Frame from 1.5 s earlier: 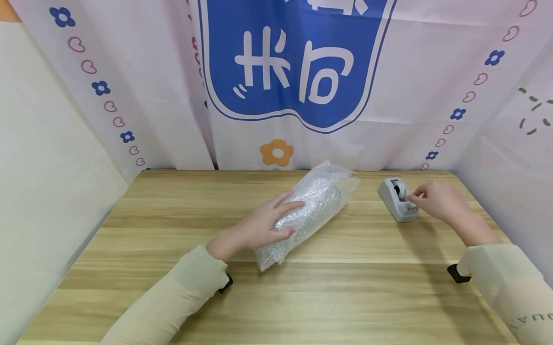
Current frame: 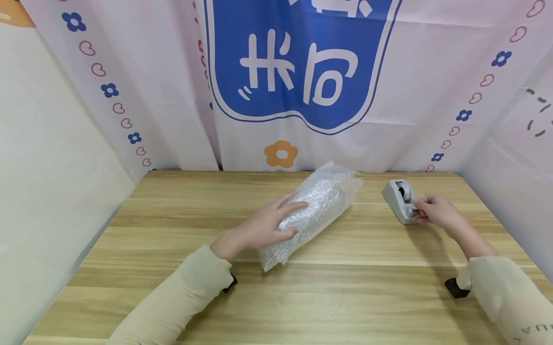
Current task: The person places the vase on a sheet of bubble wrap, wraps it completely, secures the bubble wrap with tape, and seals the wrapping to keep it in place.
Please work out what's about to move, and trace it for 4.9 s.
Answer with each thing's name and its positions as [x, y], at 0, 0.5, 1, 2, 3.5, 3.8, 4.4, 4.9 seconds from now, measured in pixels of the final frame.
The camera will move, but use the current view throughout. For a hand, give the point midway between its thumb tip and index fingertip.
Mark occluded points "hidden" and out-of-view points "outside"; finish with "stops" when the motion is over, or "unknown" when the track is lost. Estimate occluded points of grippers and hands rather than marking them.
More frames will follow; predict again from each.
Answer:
strip of clear tape: [411, 204] [413, 209] [415, 214] [417, 220] [358, 203] [337, 200] [316, 204] [315, 205]
right hand: [407, 206] [413, 211] [415, 215] [411, 224] [349, 205] [331, 201] [309, 205] [311, 209]

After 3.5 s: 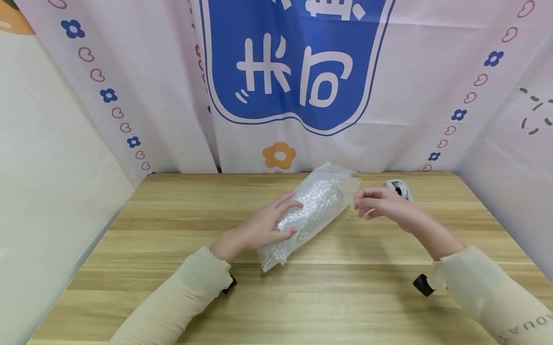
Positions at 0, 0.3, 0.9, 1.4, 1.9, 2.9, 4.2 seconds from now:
strip of clear tape: [355, 202] [334, 200] [313, 204] [313, 205] [314, 208] [316, 213] hidden
left hand: [292, 218] [292, 218] [292, 217] [295, 216] [295, 217] [295, 215] [303, 222]
right hand: [347, 205] [328, 201] [307, 206] [309, 210] [311, 214] [315, 219] [316, 216]

